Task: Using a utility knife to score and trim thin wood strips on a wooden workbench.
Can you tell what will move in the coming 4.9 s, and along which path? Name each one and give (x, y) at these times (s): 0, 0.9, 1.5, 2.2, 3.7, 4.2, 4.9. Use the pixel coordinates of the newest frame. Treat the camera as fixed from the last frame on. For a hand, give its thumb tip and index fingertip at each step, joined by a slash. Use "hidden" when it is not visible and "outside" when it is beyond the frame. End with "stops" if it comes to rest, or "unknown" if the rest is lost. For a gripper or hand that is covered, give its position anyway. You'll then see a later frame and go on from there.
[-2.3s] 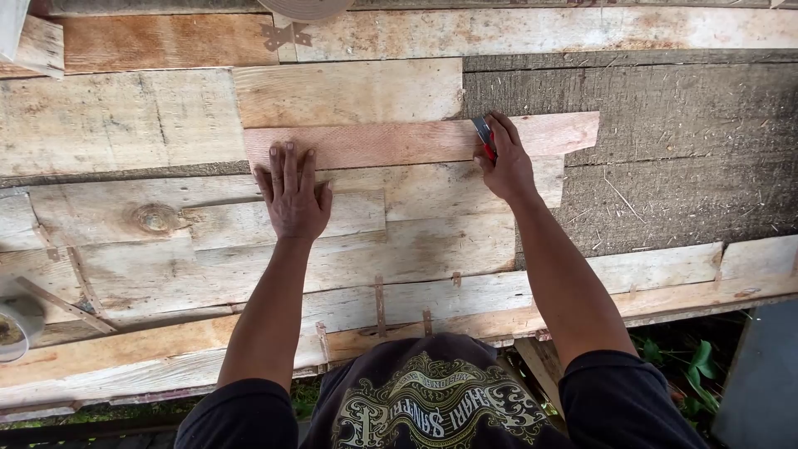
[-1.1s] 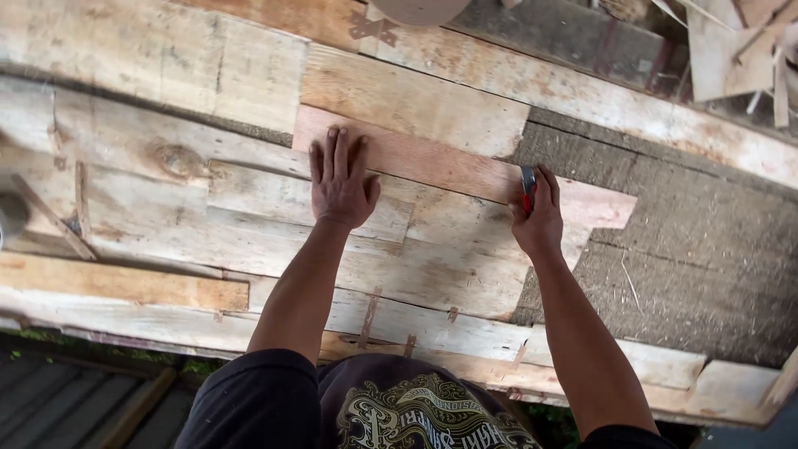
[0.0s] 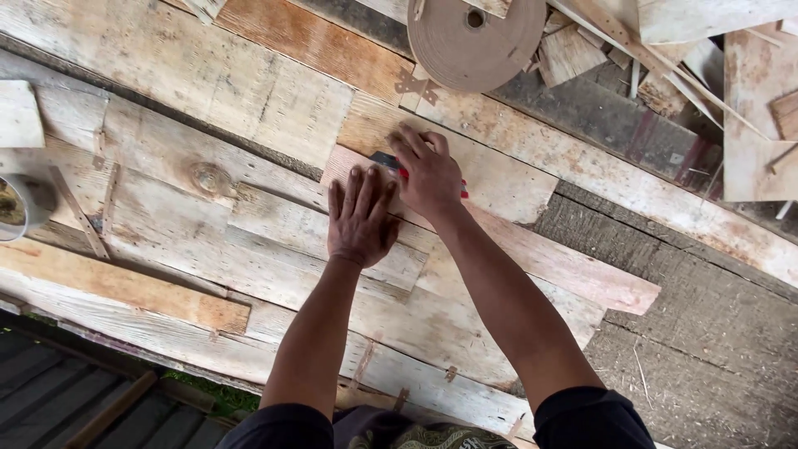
red utility knife: (405, 173) (407, 162) (408, 161) (370, 149) (371, 149) (406, 165) (451, 186)
long pink wood strip: (491, 234) (483, 232) (482, 228) (447, 217) (444, 216) (451, 220) (455, 221)
right hand: (392, 173)/(391, 141) (391, 167)/(396, 141) (392, 165)/(396, 138) (368, 158)/(379, 151) (385, 161)/(382, 153) (428, 174)/(418, 166) (477, 200)/(466, 190)

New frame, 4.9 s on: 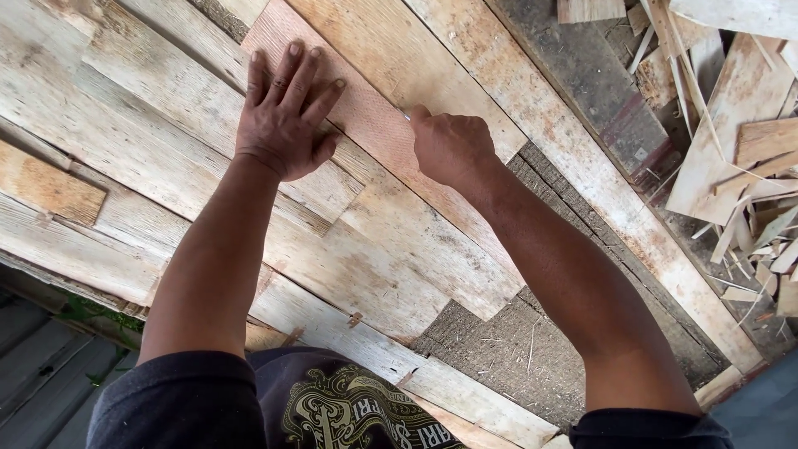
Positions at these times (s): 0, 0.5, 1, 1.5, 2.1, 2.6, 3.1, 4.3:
red utility knife: (410, 117) (446, 151) (468, 172) (476, 179) (420, 119) (359, 54) (302, 7) (293, 1)
long pink wood strip: (405, 160) (414, 159) (417, 157) (416, 160) (431, 171) (408, 165) (385, 150) (397, 158)
right hand: (435, 143)/(426, 129) (470, 172)/(462, 164) (492, 194)/(483, 183) (500, 200)/(485, 177) (518, 216)/(519, 211) (362, 73)/(377, 70) (309, 32)/(324, 28) (286, 18)/(312, 29)

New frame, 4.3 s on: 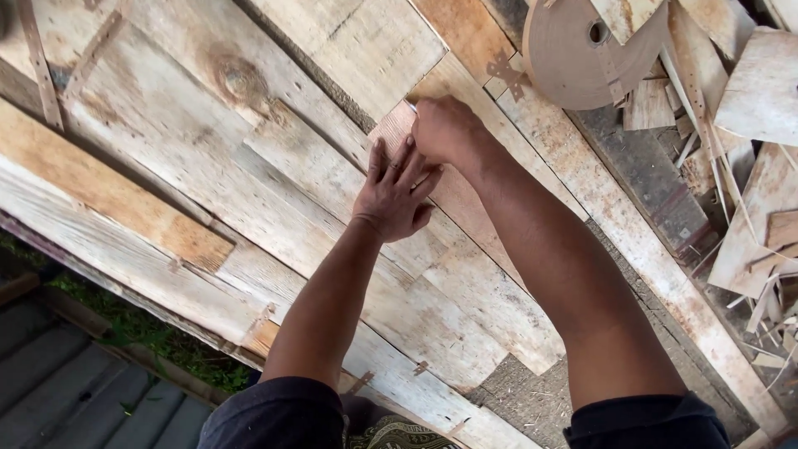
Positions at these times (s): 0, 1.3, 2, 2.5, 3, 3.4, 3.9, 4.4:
red utility knife: (413, 107) (448, 148) (464, 164) (496, 199) (533, 242) (554, 266) (580, 295) (571, 295)
long pink wood strip: (480, 231) (490, 235) (497, 237) (499, 234) (501, 236) (510, 243) (511, 243) (510, 250)
left hand: (429, 210)/(441, 171) (432, 201)/(434, 150) (430, 141)/(437, 117) (426, 149)/(440, 117) (422, 143)/(416, 136) (429, 152)/(443, 121) (432, 153)/(437, 120) (401, 115)/(396, 86)
right hand: (409, 121)/(421, 126) (449, 159)/(456, 161) (469, 175)/(473, 174) (500, 211)/(507, 210) (536, 254)/(541, 246) (556, 274)/(553, 259) (551, 314)/(580, 285) (548, 310)/(573, 294)

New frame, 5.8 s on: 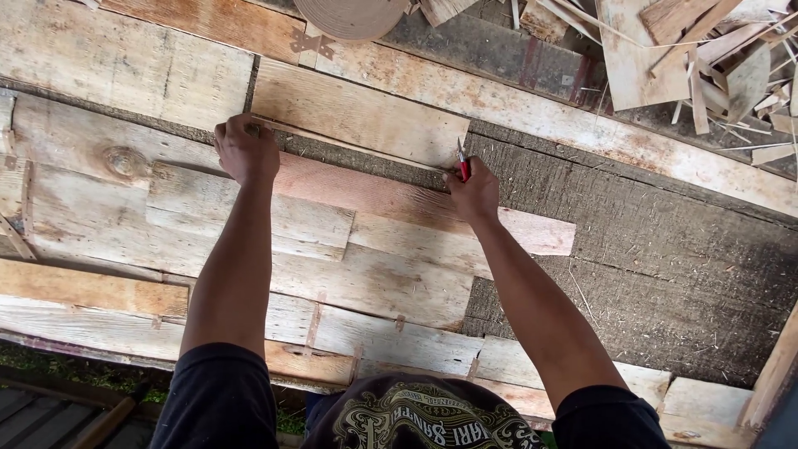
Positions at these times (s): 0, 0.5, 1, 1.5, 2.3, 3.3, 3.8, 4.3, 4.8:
red utility knife: (464, 167) (497, 153) (542, 120) (475, 160) (473, 160) (471, 204) (470, 196) stops
long pink wood strip: (401, 202) (401, 202) (401, 202) (401, 202) (401, 202) (417, 190) (414, 182) stops
thin wood sliver: (352, 145) (372, 126) (418, 58) stops
left hand: (264, 128)/(252, 121) (267, 96)/(259, 93) (310, 31)/outside (273, 122)/(252, 101) (290, 131)/(269, 106) (255, 166)/(245, 147) (268, 163)/(246, 140) (280, 163)/(247, 138) (350, 177)/(306, 135)
right hand: (443, 177)/(456, 169) (475, 150)/(478, 149) (513, 113)/(525, 100) (457, 158)/(461, 153) (452, 158)/(460, 151) (460, 230)/(464, 184) (458, 216)/(463, 176) (456, 209)/(461, 177) (457, 208)/(460, 176)

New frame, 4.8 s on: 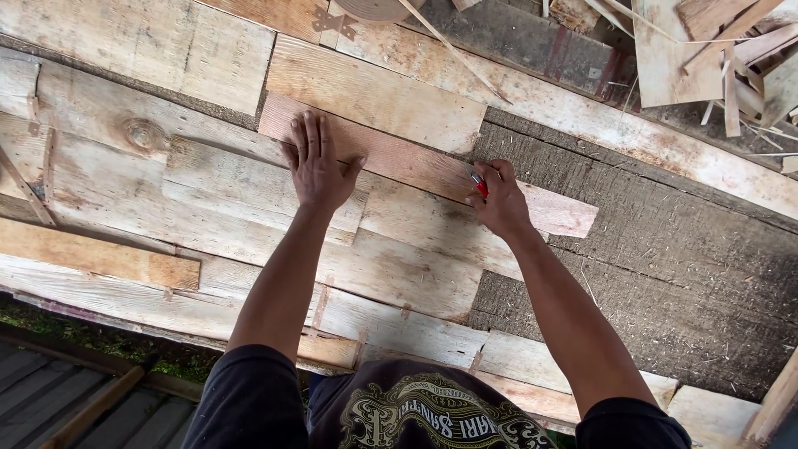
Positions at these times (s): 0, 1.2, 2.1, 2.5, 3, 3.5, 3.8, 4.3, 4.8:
red utility knife: (481, 188) (486, 152) (485, 153) (490, 154) (490, 152) (498, 175) (566, 209) (588, 242) (593, 240)
left hand: (364, 162)/(323, 117) (371, 169)/(354, 117) stops
right hand: (471, 199)/(476, 167) (464, 160)/(472, 153) (464, 159)/(471, 152) (464, 157)/(474, 151) (466, 155)/(477, 151) (474, 188)/(492, 159) (540, 209)/(568, 200) (567, 230)/(586, 230) (571, 224)/(591, 225)

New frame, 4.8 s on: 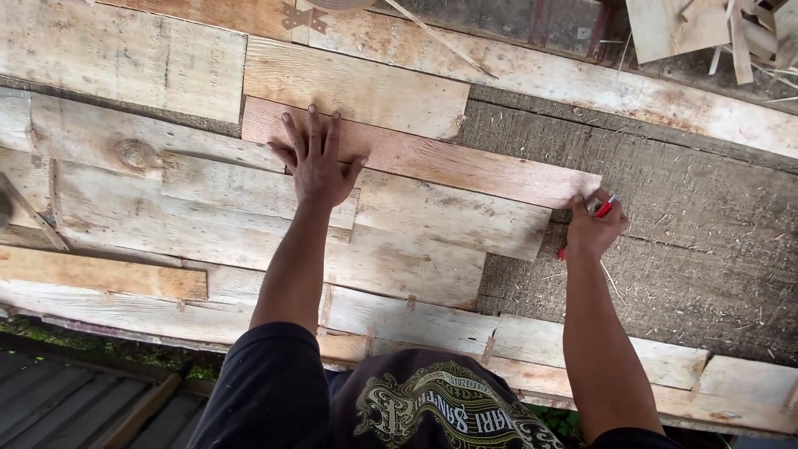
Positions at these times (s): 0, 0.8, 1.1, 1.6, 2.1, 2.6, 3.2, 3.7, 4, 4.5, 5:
red utility knife: (601, 211) (596, 211) (598, 211) (455, 147) (453, 145) (441, 196) (432, 315) (426, 334) (374, 325) (374, 333) (388, 263)
long pink wood strip: (421, 157) (413, 156) (414, 157) (415, 154) (411, 154) (406, 153) (405, 161) (416, 174) stops
left hand: (360, 163)/(337, 112) (360, 161)/(339, 111) (360, 160)/(339, 112) (360, 160)/(339, 113) (360, 158)/(338, 113) (360, 156)/(335, 113) (322, 141)/(306, 120) (355, 321)/(354, 288) (439, 427)/(451, 402) (454, 436)/(461, 426) (282, 293)/(283, 273)
right hand: (576, 197)/(597, 195) (570, 199)/(591, 198) (574, 198)/(599, 195) (452, 149)/(449, 121) (452, 146)/(449, 120) (439, 197)/(445, 166) (419, 309)/(436, 294) (409, 334)/(419, 323) (408, 337)/(418, 328) (408, 328)/(414, 319) (374, 268)/(383, 263)

